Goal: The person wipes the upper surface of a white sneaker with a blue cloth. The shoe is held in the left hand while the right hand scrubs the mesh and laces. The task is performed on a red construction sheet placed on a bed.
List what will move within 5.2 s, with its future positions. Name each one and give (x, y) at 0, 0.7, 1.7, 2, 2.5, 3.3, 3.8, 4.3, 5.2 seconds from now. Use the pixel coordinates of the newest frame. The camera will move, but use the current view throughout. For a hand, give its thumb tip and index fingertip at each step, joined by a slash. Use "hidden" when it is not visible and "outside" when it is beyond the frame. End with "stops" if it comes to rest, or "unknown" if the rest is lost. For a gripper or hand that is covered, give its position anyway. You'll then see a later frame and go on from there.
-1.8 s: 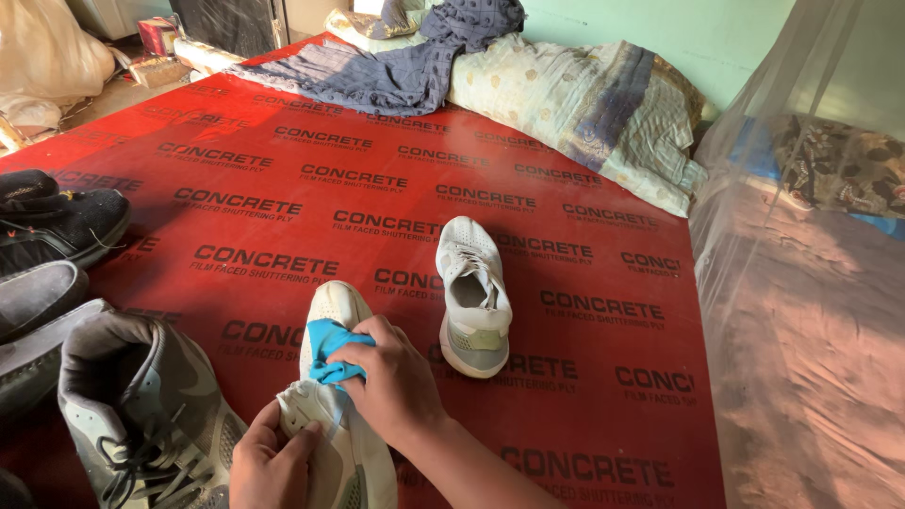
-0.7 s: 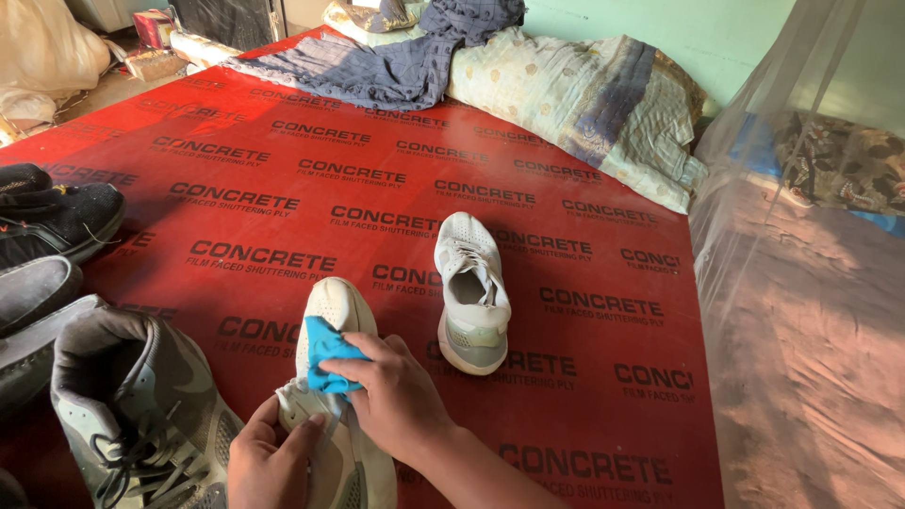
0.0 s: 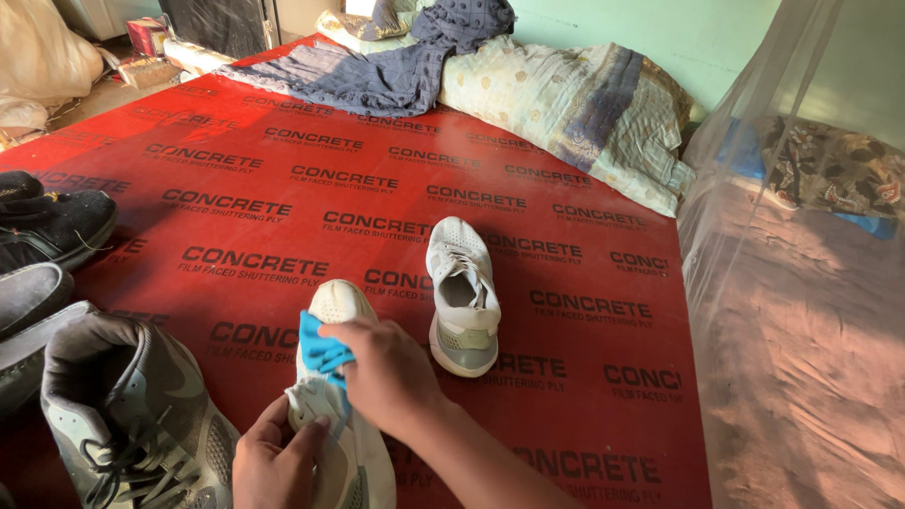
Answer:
white sneaker: (344, 403) (336, 402) (342, 421) (336, 420) (336, 420) (328, 420) (331, 417) (330, 416) (322, 415)
blue cloth: (322, 349) (341, 433) (325, 377) (318, 402) (315, 369) (314, 368) (322, 394) (341, 366) (317, 391)
left hand: (321, 419)/(320, 397) (298, 412)/(311, 397) (302, 399)/(322, 390) (294, 403)/(316, 388) (297, 402)/(316, 390) (296, 410)/(314, 400) (294, 408)/(312, 390) (293, 407)/(309, 392) (278, 413)/(292, 397)
right hand: (347, 362)/(325, 332) (344, 439)/(324, 423) (325, 365)/(316, 335) (339, 408)/(313, 395) (324, 395)/(312, 345) (324, 407)/(303, 367) (334, 418)/(321, 396) (344, 378)/(358, 339) (329, 413)/(326, 346)

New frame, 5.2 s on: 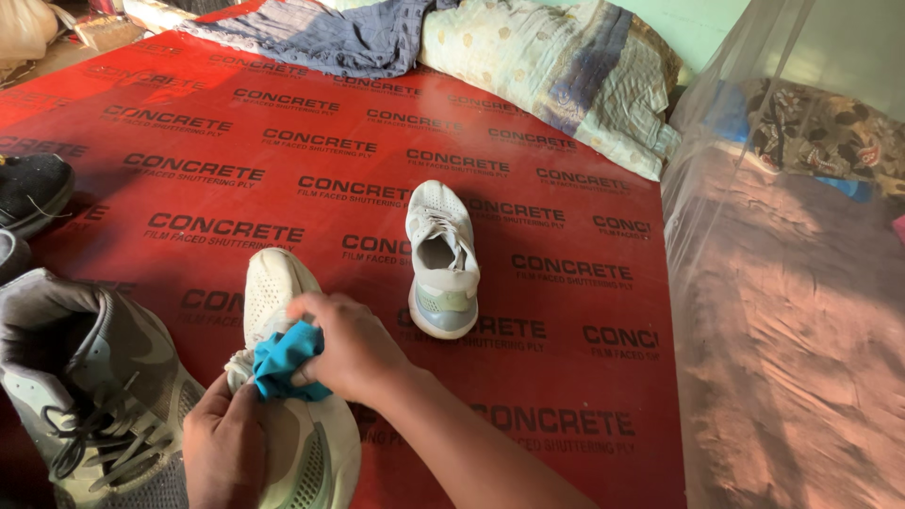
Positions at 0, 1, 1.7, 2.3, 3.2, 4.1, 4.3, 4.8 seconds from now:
blue cloth: (286, 361) (307, 376) (284, 375) (294, 364) (297, 327) (310, 336) (331, 383) (290, 302)
left hand: (248, 383)/(263, 369) (264, 378)/(287, 368) (258, 378)/(269, 372) (263, 377)/(274, 370) (258, 373)/(284, 376) (295, 378)/(291, 378) (293, 375)/(289, 373) (295, 372)/(296, 378)
right hand: (299, 382)/(295, 315) (326, 400)/(324, 380) (315, 393)/(301, 386) (310, 373)/(294, 350) (320, 318)/(305, 305) (333, 336)/(322, 319) (355, 389)/(336, 373) (319, 310)/(291, 288)

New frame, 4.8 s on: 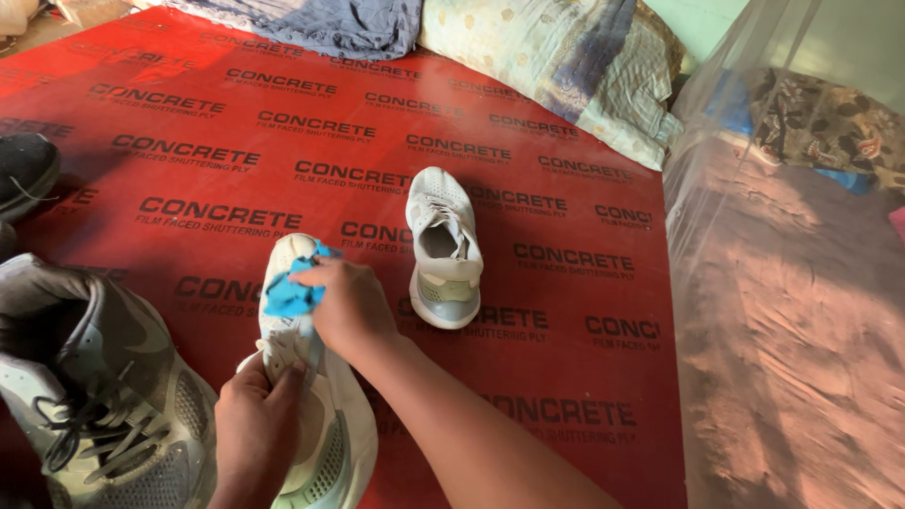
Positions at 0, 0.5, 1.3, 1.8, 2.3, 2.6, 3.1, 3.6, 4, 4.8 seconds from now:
white sneaker: (311, 378) (313, 388) (316, 388) (319, 367) (318, 361) (330, 365) (328, 359) (317, 353) (304, 300) (300, 283)
blue cloth: (293, 288) (325, 347) (347, 320) (311, 393) (313, 387) (312, 327) (292, 387) (343, 384) (342, 312) (332, 338)
left hand: (298, 360)/(299, 366) (285, 354)/(283, 361) (269, 359)/(262, 328) (242, 390)/(247, 381) (259, 384)/(255, 383) (264, 389)/(264, 377) (310, 405)/(268, 377) (304, 385)/(271, 383) (318, 363)/(313, 326) (297, 344)/(297, 312)
right hand: (323, 298)/(295, 274) (347, 351)/(331, 331) (371, 325)/(357, 303) (335, 390)/(325, 371) (349, 386)/(332, 367) (342, 333)/(328, 311) (327, 388)/(297, 372) (371, 376)/(348, 364) (362, 324)/(351, 294) (341, 371)/(319, 343)

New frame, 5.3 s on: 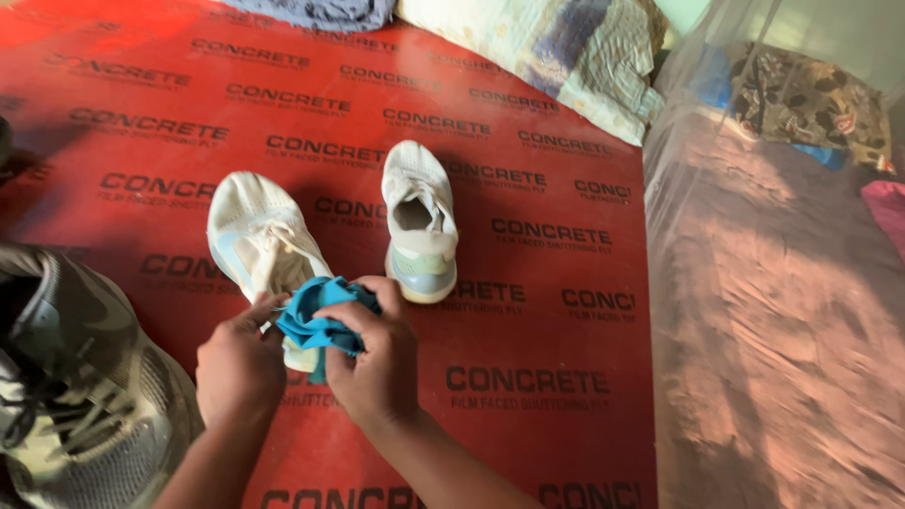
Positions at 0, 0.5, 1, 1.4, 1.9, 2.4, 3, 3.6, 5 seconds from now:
white sneaker: (273, 266) (268, 263) (263, 261) (257, 265) (260, 268) (268, 269) (264, 268) (256, 271) (255, 271)
blue cloth: (320, 314) (318, 369) (316, 337) (316, 327) (320, 363) (318, 377) (323, 371) (321, 357) (330, 354)
right hand: (335, 341)/(320, 314) (322, 386)/(316, 368) (313, 361)/(311, 342) (316, 354)/(310, 322) (321, 383)/(314, 361) (318, 396)/(300, 376) (330, 388)/(304, 363) (323, 398)/(322, 373) (327, 403)/(323, 378)

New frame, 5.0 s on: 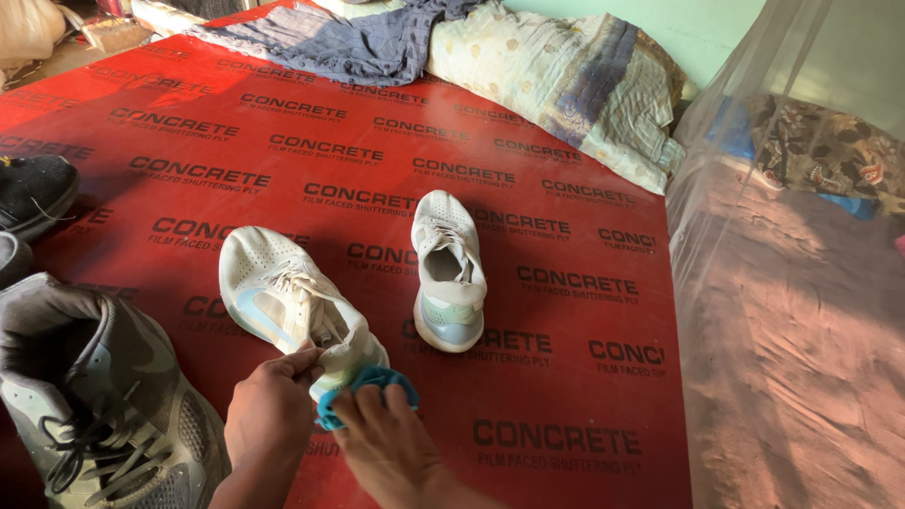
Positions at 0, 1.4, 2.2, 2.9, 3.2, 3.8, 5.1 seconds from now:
white sneaker: (298, 311) (296, 311) (300, 310) (337, 315) (343, 314) (332, 312) (346, 350)
blue cloth: (361, 392) (383, 391) (367, 390) (350, 411) (349, 406) (330, 329) (294, 365)
left hand: (313, 364)/(316, 351) (317, 359)/(315, 346) (315, 356)/(311, 346) (337, 376)/(322, 360) (339, 371)/(321, 357) (318, 371)/(317, 356) (314, 391)/(258, 371)
right hand: (357, 442)/(353, 416) (398, 418)/(372, 384) (368, 410)/(384, 362) (358, 430)/(359, 379) (347, 403)/(354, 383) (333, 361)/(336, 331) (332, 377)/(310, 356)

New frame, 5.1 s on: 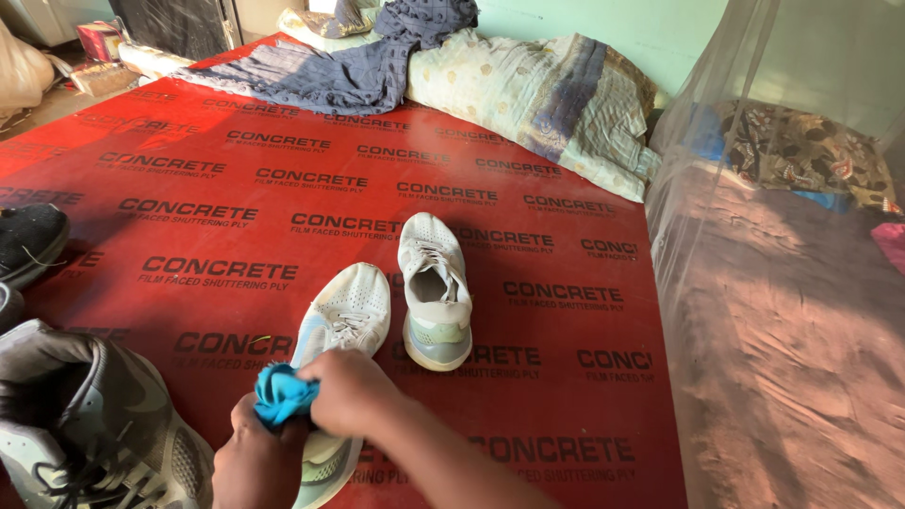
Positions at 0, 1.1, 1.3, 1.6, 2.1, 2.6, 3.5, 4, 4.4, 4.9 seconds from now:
white sneaker: (335, 375) (330, 390) (330, 390) (327, 390) (332, 390) (324, 391) (312, 389) (318, 386) stops
blue cloth: (283, 393) (346, 319) (321, 340) (293, 325) (284, 375) (276, 356) (296, 291) (302, 323) (328, 319) (319, 297)
left hand: (304, 418)/(248, 401) (300, 415)/(280, 381) (301, 416)/(277, 387) (300, 417)/(268, 380) (302, 421)/(239, 376) (299, 413)/(263, 373) (306, 398)/(292, 360) (312, 409)/(300, 371) (306, 416)/(300, 374) (300, 417)/(297, 378)
right hand: (321, 403)/(299, 383) (356, 336)/(352, 316) (331, 368)/(322, 346) (317, 342)/(303, 326) (325, 381)/(290, 380) (316, 360)/(288, 347) (316, 308)/(297, 291) (330, 329)/(308, 318) (342, 346)/(321, 332) (329, 326)/(307, 305)

